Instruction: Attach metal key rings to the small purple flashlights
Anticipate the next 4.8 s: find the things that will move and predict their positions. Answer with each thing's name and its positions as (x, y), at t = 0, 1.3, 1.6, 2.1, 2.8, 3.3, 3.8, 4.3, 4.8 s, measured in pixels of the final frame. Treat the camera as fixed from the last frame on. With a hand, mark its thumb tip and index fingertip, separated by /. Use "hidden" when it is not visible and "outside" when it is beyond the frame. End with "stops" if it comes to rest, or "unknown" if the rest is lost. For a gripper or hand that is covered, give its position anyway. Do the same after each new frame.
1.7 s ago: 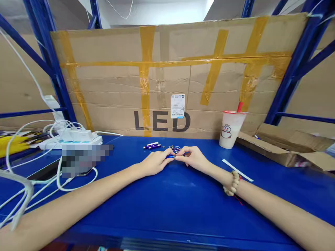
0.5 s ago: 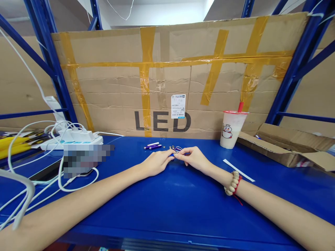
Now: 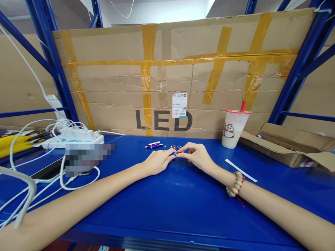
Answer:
right hand: (176, 155)/(179, 153) (176, 154)/(179, 156) (177, 153)/(178, 155) (177, 156)/(180, 156) (176, 155)/(180, 158) (178, 153)/(180, 157) (177, 157)/(183, 161) (177, 157)/(180, 156) (176, 153)/(182, 161)

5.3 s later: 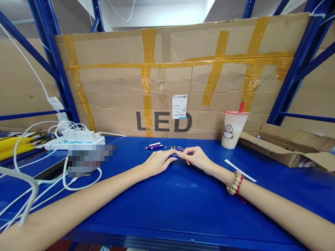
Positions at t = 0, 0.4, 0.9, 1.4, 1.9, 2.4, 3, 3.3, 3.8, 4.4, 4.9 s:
small purple flashlight: hidden hidden hidden hidden hidden (178, 170) (179, 170) (180, 161) stops
purple clip with metal key ring: (174, 155) (173, 152) (175, 152) (174, 154) (173, 156) (172, 158) (170, 151) (168, 149) (169, 150) (170, 156) (170, 159)
left hand: (176, 159)/(178, 155) (173, 152)/(176, 149) (174, 153)/(178, 150) (174, 156)/(178, 155) (175, 159)/(177, 156) (170, 163)/(176, 162) (173, 153)/(173, 150) (171, 150)/(169, 149) (172, 151)/(170, 151) (176, 157)/(172, 159) (177, 159)/(171, 164)
right hand: (177, 153)/(182, 160) (176, 154)/(177, 152) (177, 154)/(178, 151) (178, 155)/(179, 154) (177, 156)/(180, 156) (169, 163)/(177, 167) (168, 182)/(168, 174) (172, 165)/(173, 165) (178, 159)/(177, 158) stops

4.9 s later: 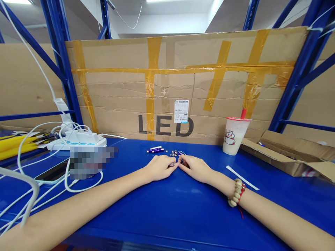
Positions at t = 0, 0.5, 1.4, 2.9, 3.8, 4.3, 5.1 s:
purple clip with metal key ring: (172, 164) (170, 159) (174, 156) (175, 157) (175, 156) (175, 158) (176, 163)
left hand: (178, 164)/(172, 169) (177, 159)/(170, 163) (176, 157)/(175, 158) (177, 158)/(177, 159) (177, 158)/(177, 158) (177, 159)/(178, 160) (177, 164)/(180, 163)
right hand: (179, 164)/(180, 164) (178, 157)/(180, 158) (180, 153)/(177, 151) (178, 154)/(176, 155) (179, 153)/(178, 153) (178, 158)/(178, 159) (179, 163)/(181, 166)

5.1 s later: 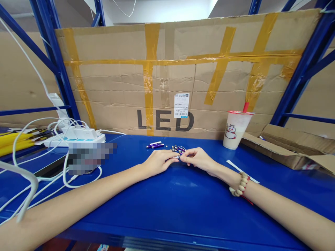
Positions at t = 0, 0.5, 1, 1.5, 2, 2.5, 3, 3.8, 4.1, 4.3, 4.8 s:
purple clip with metal key ring: (176, 158) (176, 155) (175, 151) (176, 152) (176, 156) (175, 156) (174, 156) (176, 158) (176, 157) (174, 153) (174, 152)
left hand: (177, 159)/(180, 158) (177, 156)/(182, 153) (174, 151)/(177, 150) (176, 154)/(179, 154) (177, 158)/(179, 158) (177, 158)/(178, 157) (177, 158)/(177, 154) (179, 160)/(181, 157) (178, 160)/(182, 157) (177, 155)/(181, 154) (176, 154)/(178, 155)
right hand: (179, 158)/(181, 161) (179, 154)/(181, 159) (179, 151)/(179, 147) (179, 155)/(178, 152) (179, 158)/(181, 156) (178, 156)/(179, 156) (178, 156)/(178, 156) (179, 158)/(183, 161) (177, 157)/(184, 162) (176, 154)/(181, 159) (178, 153)/(179, 151)

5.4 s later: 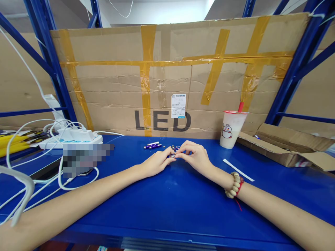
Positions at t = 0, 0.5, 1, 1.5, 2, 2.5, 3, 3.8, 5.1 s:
small purple flashlight: hidden hidden hidden (171, 157) (174, 161) (175, 156) (175, 159) (175, 162) (182, 151)
purple clip with metal key ring: (172, 155) (171, 153) (172, 152) (164, 144) (163, 146) (164, 147) (165, 147) (168, 151) (172, 152)
left hand: (175, 159)/(174, 160) (175, 156)/(175, 156) (175, 155)/(175, 155) (167, 144)/(165, 148) (170, 150)/(164, 150) (168, 151)/(165, 150) (170, 150)/(166, 151) (173, 153)/(170, 155) (175, 155)/(174, 154)
right hand: (175, 154)/(177, 155) (173, 153)/(178, 158) (174, 151)/(176, 152) (175, 155)/(173, 152) (173, 161)/(173, 162) (174, 155)/(173, 156) (171, 161)/(170, 155) (171, 165)/(174, 169) (177, 150)/(178, 155)

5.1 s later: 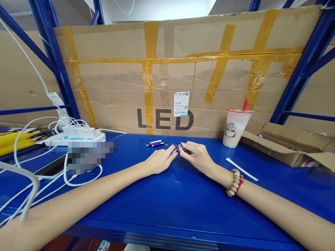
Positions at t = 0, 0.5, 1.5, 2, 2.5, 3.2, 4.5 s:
small purple flashlight: (185, 149) (183, 150) (190, 146) (199, 149) stops
purple clip with metal key ring: (174, 150) (172, 148) (184, 154) hidden hidden hidden hidden
small purple flashlight: (157, 144) (157, 144) (157, 144) (157, 144) (168, 149) (172, 150) (174, 151)
left hand: (178, 153)/(177, 152) (176, 150)/(174, 152) (168, 153)/(164, 146) (167, 151)/(167, 147) (170, 150)/(169, 151) (176, 151)/(170, 153) (175, 152)/(173, 153)
right hand: (180, 149)/(181, 154) (179, 151)/(178, 153) (197, 148)/(192, 143) (178, 156)/(174, 148) (179, 156)/(174, 154) (180, 156)/(176, 152) (174, 160)/(172, 158)

